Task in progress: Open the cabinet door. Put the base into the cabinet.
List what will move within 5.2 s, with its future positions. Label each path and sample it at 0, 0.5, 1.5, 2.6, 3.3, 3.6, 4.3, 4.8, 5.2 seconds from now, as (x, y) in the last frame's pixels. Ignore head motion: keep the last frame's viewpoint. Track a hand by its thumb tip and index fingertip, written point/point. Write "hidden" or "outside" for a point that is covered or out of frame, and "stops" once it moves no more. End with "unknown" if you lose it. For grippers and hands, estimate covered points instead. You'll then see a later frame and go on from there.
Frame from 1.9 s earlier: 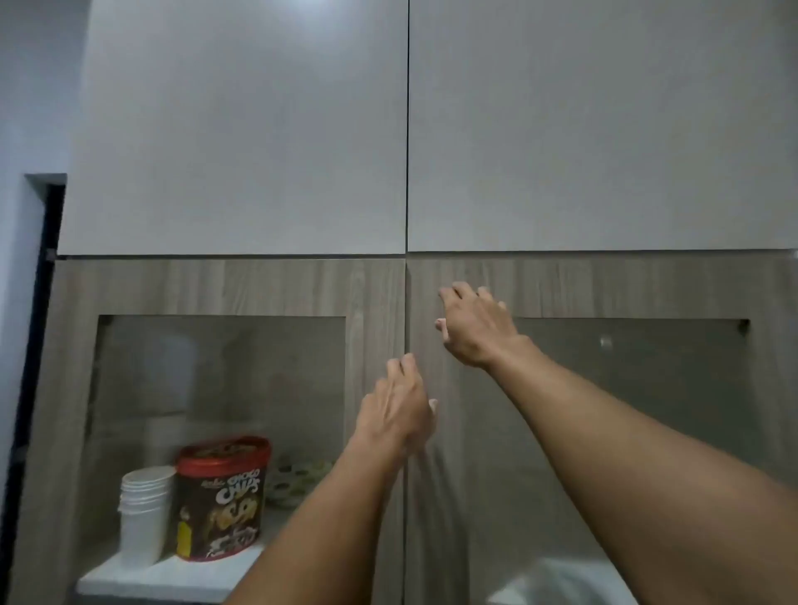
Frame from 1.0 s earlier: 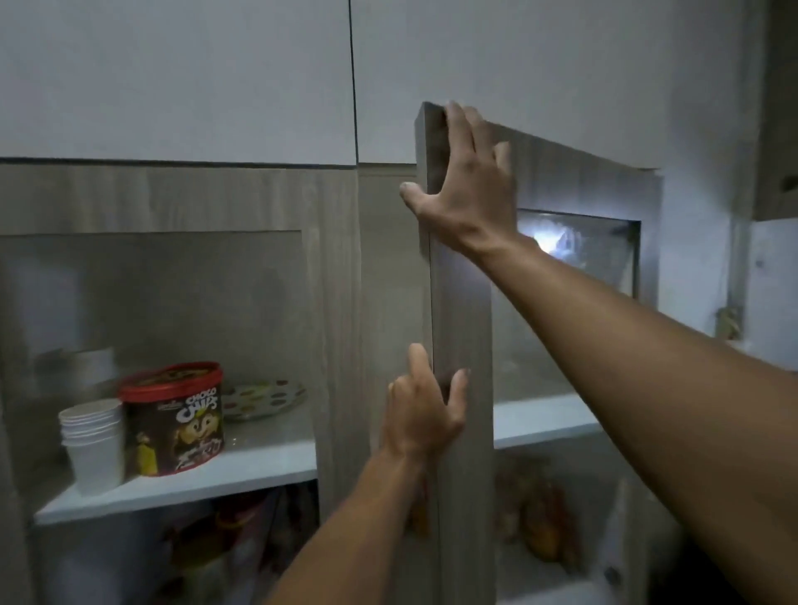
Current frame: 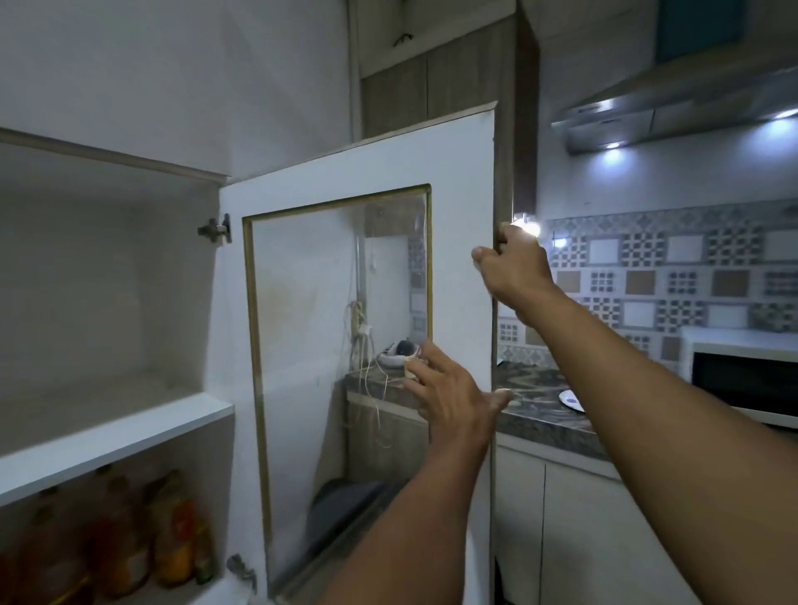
glass-panelled cabinet door: (349, 393) (393, 361) (331, 379) stops
left hand: (509, 391)/(426, 344) (516, 355)/(457, 326) (62, 463)/outside unknown
right hand: (477, 249)/(478, 246) (499, 252)/(497, 252) (94, 398)/(118, 333) unknown

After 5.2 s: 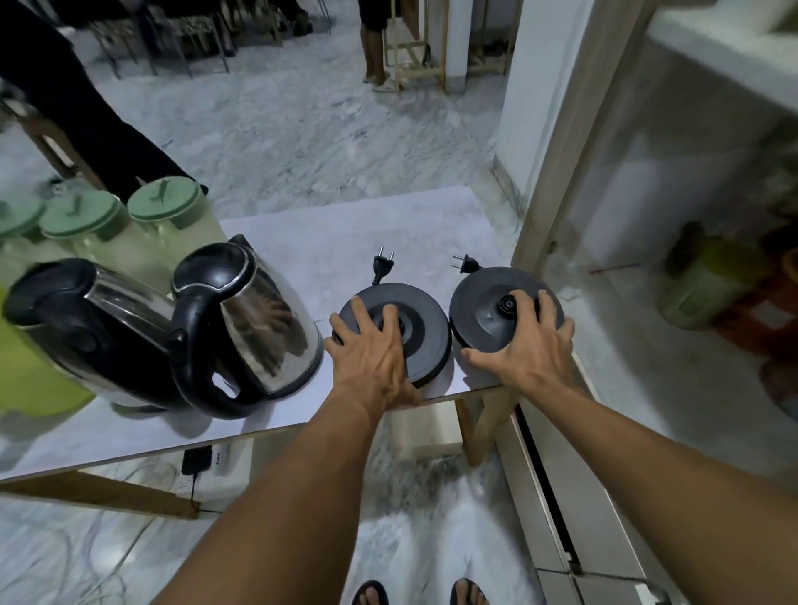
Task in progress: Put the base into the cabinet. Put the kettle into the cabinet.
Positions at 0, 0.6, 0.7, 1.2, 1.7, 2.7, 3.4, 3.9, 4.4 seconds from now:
round black kettle base: (397, 332) (424, 203) (448, 215) hidden hidden hidden hidden hidden hidden
round black kettle base: (504, 309) (702, 246) outside hidden hidden hidden hidden hidden hidden
left hand: (426, 392)/(389, 318) (429, 326)/(426, 178) (440, 360)/(454, 181) unknown
right hand: (464, 349)/(513, 293) (554, 303)/(718, 205) (598, 351)/outside unknown

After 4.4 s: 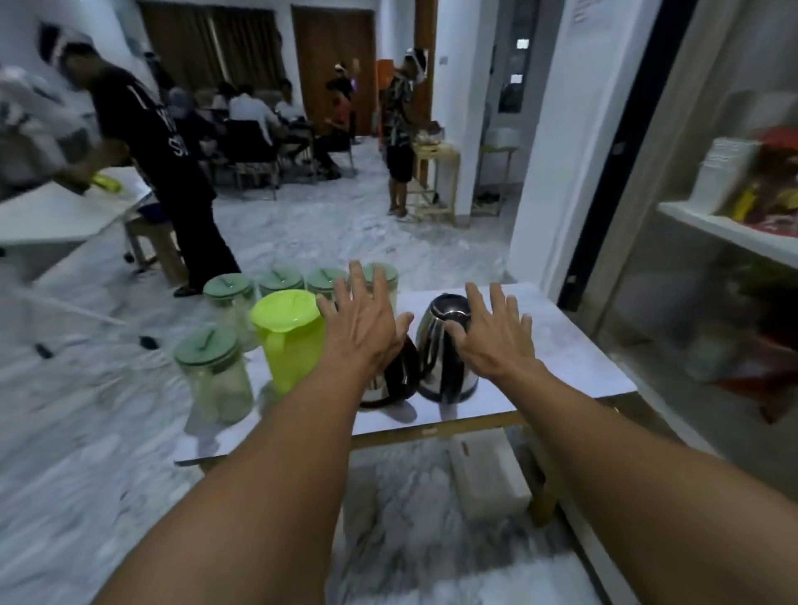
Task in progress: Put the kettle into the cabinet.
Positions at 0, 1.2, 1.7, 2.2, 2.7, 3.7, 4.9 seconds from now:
steel electric kettle with black handle: (389, 371) (373, 292) (587, 251) outside hidden outside outside
steel electric kettle with silver-rimmed lid: (446, 349) (475, 300) outside hidden hidden hidden hidden
left hand: (410, 309)/(376, 264) (387, 266)/(387, 289) (628, 217)/(613, 235) unknown
right hand: (449, 317)/(472, 283) (474, 290)/(478, 296) outside unknown

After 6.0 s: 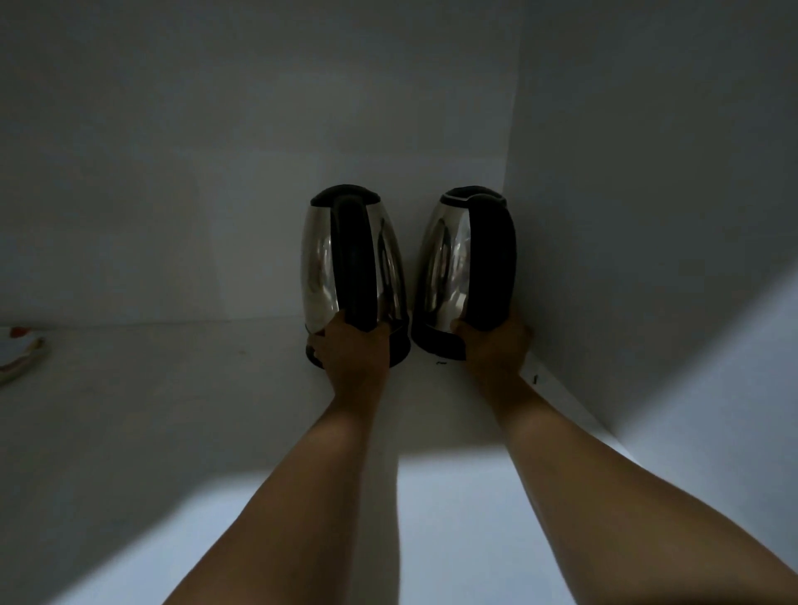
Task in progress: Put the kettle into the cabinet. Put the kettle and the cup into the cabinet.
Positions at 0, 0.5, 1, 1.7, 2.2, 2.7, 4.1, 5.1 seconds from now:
left hand: (382, 323)/(363, 320) (382, 359)/(345, 344) outside unknown
right hand: (444, 326)/(479, 319) (456, 351)/(502, 339) (220, 498)/(285, 404) unknown

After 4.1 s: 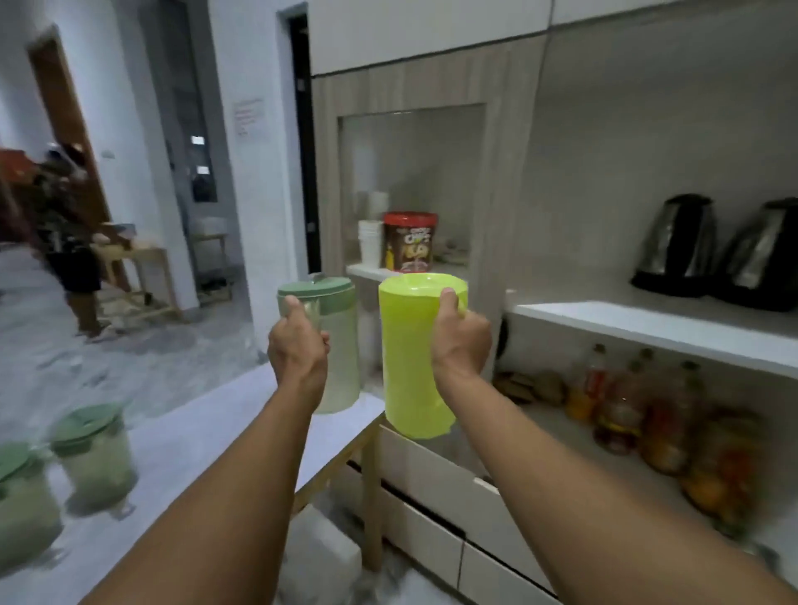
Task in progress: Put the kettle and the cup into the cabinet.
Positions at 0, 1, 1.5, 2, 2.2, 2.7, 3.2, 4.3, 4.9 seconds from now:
large lime-yellow pitcher: (421, 354) (630, 244) (610, 224) (608, 219) (618, 219) stops
clear jug with green lid: (323, 343) (562, 237) (554, 238) (560, 235) stops
clear jug with green lid: (21, 505) (21, 505) (21, 505) (21, 505) (21, 505) (21, 505) (21, 505) (21, 505) (11, 482)
left hand: (284, 296)/(319, 319) (554, 203)/(564, 225) (552, 217)/(555, 237) (556, 217)/(548, 240) (557, 227)/(539, 248) (595, 246)/(580, 223) (478, 274)/(460, 233) outside (41, 456)/(55, 475)
right hand: (453, 287)/(436, 327) (661, 199)/(647, 231) (631, 195)/(634, 214) (617, 197)/(623, 219) (610, 223)/(634, 235) (606, 248)/(635, 233) (498, 273)/(519, 242) (67, 438)/(102, 412) (76, 442)/(79, 463)

